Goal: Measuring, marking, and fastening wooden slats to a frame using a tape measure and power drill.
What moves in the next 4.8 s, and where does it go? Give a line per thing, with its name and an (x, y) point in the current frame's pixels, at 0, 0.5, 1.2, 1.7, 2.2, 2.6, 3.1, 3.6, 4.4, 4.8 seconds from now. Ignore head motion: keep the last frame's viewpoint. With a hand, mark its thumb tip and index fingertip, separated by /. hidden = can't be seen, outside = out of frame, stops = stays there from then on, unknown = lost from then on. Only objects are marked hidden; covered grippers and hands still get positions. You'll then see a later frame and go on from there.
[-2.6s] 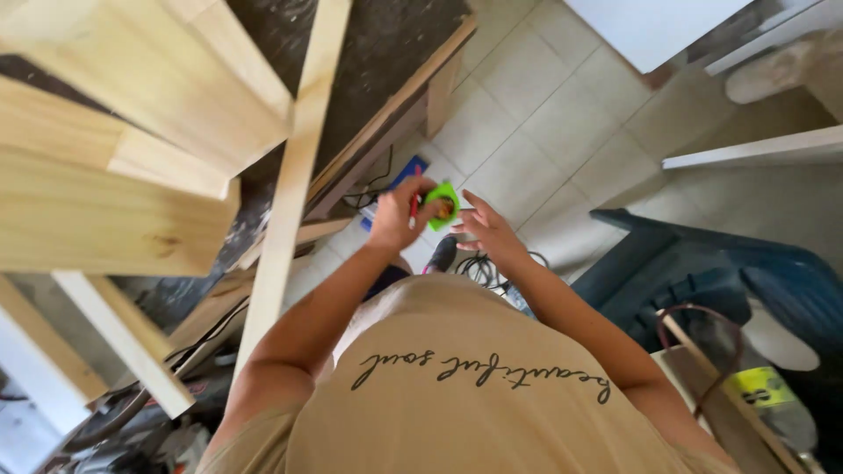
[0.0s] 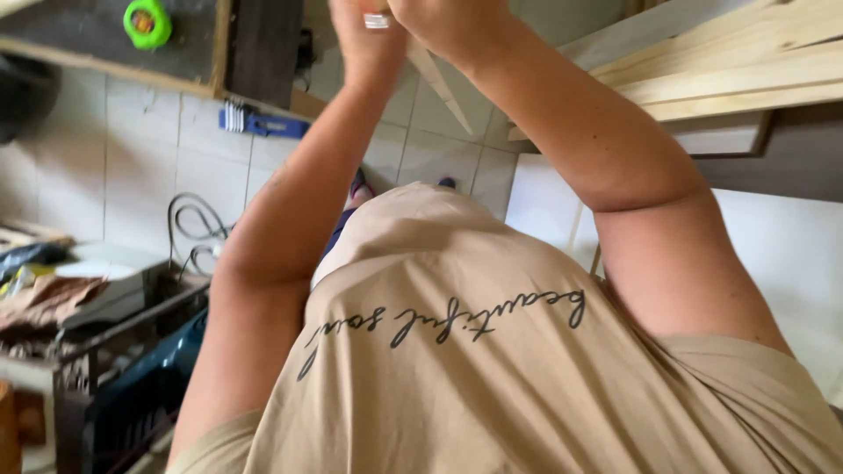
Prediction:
green tape measure: (146, 24) (146, 24) (146, 24) (146, 24) (146, 24) (146, 24) (146, 24) (160, 23) (149, 39) (139, 54)
red pencil: hidden hidden hidden hidden (63, 11) outside (147, 41) (162, 34) (148, 53) (138, 71)
long pine slat with knot: hidden hidden (114, 139) (166, 16) outside outside outside outside outside outside

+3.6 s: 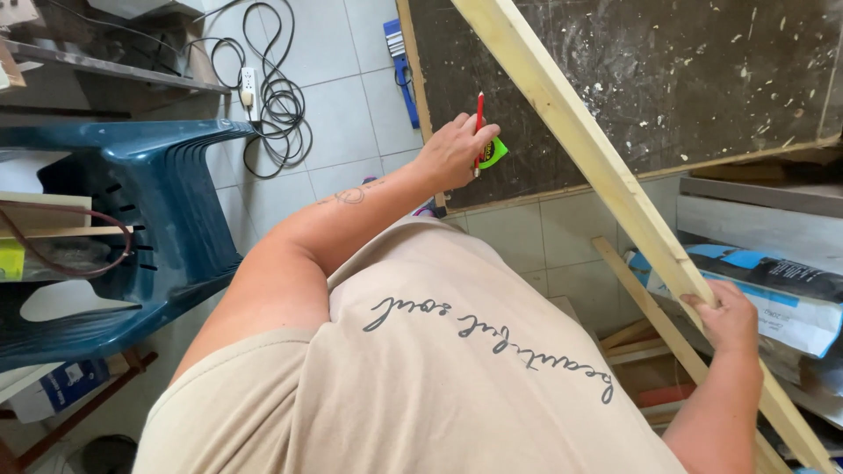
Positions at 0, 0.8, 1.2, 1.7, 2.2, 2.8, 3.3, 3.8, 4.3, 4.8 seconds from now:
green tape measure: (490, 151) (473, 149) (455, 147) (356, 122) (111, 11) outside outside outside outside outside
red pencil: (478, 129) (456, 125) (435, 123) (338, 105) (98, 8) outside outside outside outside outside
long pine slat with knot: (626, 191) (626, 161) (625, 144) (616, 89) (616, 89) outside outside outside stops
left hand: (470, 168)/(495, 132) (460, 174)/(475, 130) (446, 171)/(456, 123) (366, 149)/(360, 102) (152, 50)/outside outside outside outside outside outside
right hand: (687, 294)/(695, 281) (679, 279)/(722, 251) (696, 270)/(730, 241) (546, 169)/(573, 134) (295, 25)/outside outside outside outside outside outside

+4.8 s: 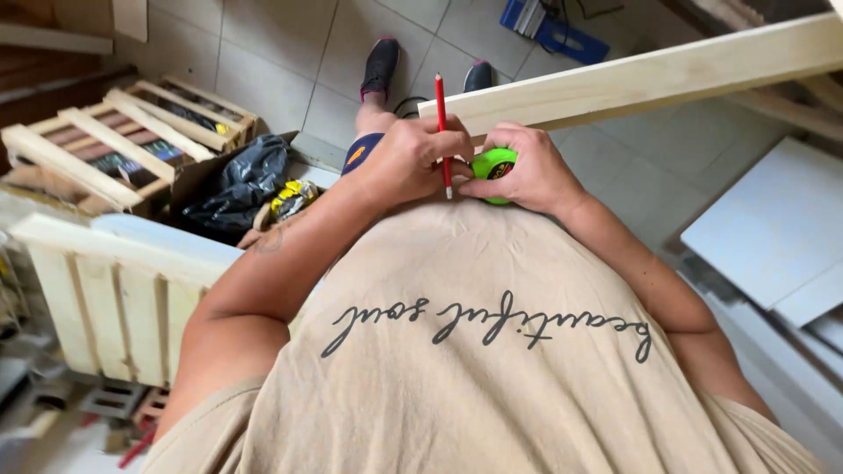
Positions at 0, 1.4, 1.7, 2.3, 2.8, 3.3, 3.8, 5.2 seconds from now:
green tape measure: (494, 172) (627, 103) (626, 103) (626, 104) (627, 105) (629, 142) (495, 188) (463, 175)
red pencil: (444, 134) (427, 116) (442, 112) (443, 107) (442, 110) (412, 107) (473, 76) (440, 99)
left hand: (477, 169)/(473, 159) (456, 105)/(461, 106) (456, 110)/(470, 109) (459, 103)/(471, 104) (457, 108)/(473, 108) (442, 102)/(442, 100) (493, 95)/(494, 85) (462, 112)/(465, 107)
right hand: (461, 192)/(485, 162) (605, 78)/(610, 83) (606, 79)/(609, 85) (607, 80)/(611, 87) (607, 79)/(612, 86) (601, 105)/(600, 113) (501, 135)/(498, 149) (482, 129)/(473, 139)

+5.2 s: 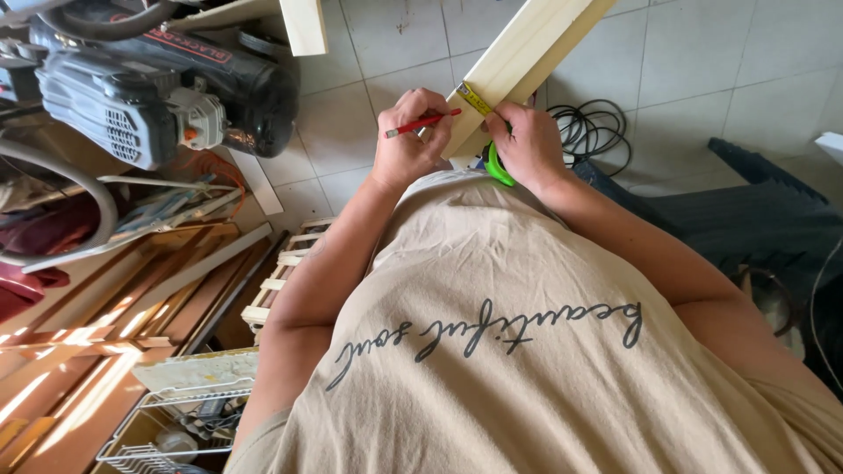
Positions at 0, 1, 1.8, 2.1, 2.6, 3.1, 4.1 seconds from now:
green tape measure: (498, 163) (491, 166) (490, 165) (490, 166) (491, 164) (492, 164) (530, 150)
left hand: (447, 119)/(445, 113) (451, 123)/(451, 117) (451, 123)/(450, 116) (452, 120)/(452, 114) (453, 117)/(452, 113) (452, 118)/(449, 112) (454, 158)/(424, 87)
right hand: (486, 115)/(488, 128) (485, 121)/(488, 130) (482, 118)/(493, 129) (482, 118)/(490, 129) (483, 117)/(491, 128) (481, 119)/(489, 130) (526, 98)/(519, 119)

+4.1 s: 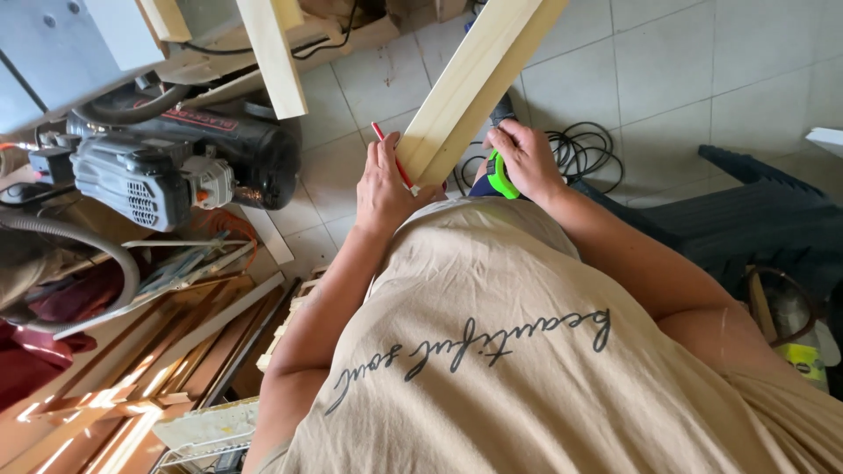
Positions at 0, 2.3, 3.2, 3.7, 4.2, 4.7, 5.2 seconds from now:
green tape measure: (502, 175) hidden outside stops
red pencil: (394, 158) (373, 306) outside outside hidden hidden hidden
long pine slat: (501, 79) (501, 79) (501, 79) (501, 79) (501, 79) (501, 79) outside
long pine slat with knot: (472, 72) (472, 72) (472, 72) (472, 72) (472, 72) (472, 72) outside
left hand: (434, 190)/(399, 132) (379, 281)/(367, 274) outside (502, 2)/outside outside outside outside

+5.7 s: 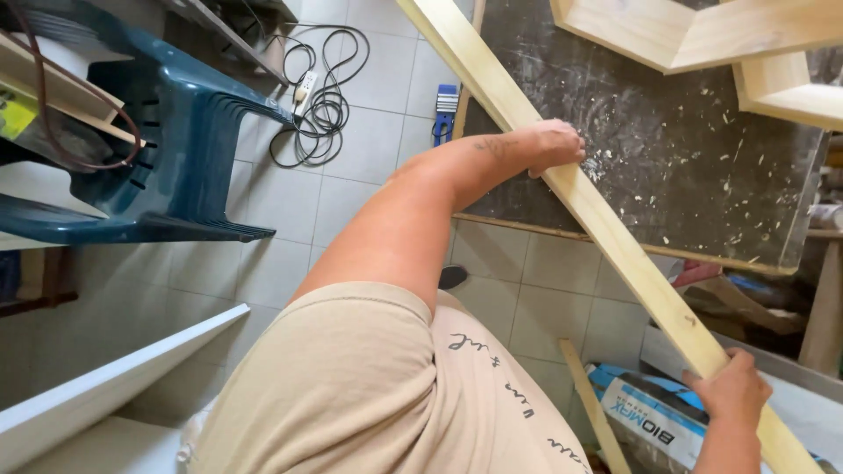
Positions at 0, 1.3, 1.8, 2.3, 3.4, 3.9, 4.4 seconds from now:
long pine slat: (593, 226) (426, 11) (459, 32) (585, 102) hidden hidden hidden
long pine slat with knot: (603, 221) outside (471, 18) (596, 96) hidden hidden hidden
left hand: (531, 175)/(571, 158) outside outside (543, 307)/(552, 308) outside unknown
right hand: (686, 373)/(726, 357) (466, 62)/(486, 29) (463, 76)/(501, 43) (582, 386)/(586, 386) outside outside outside

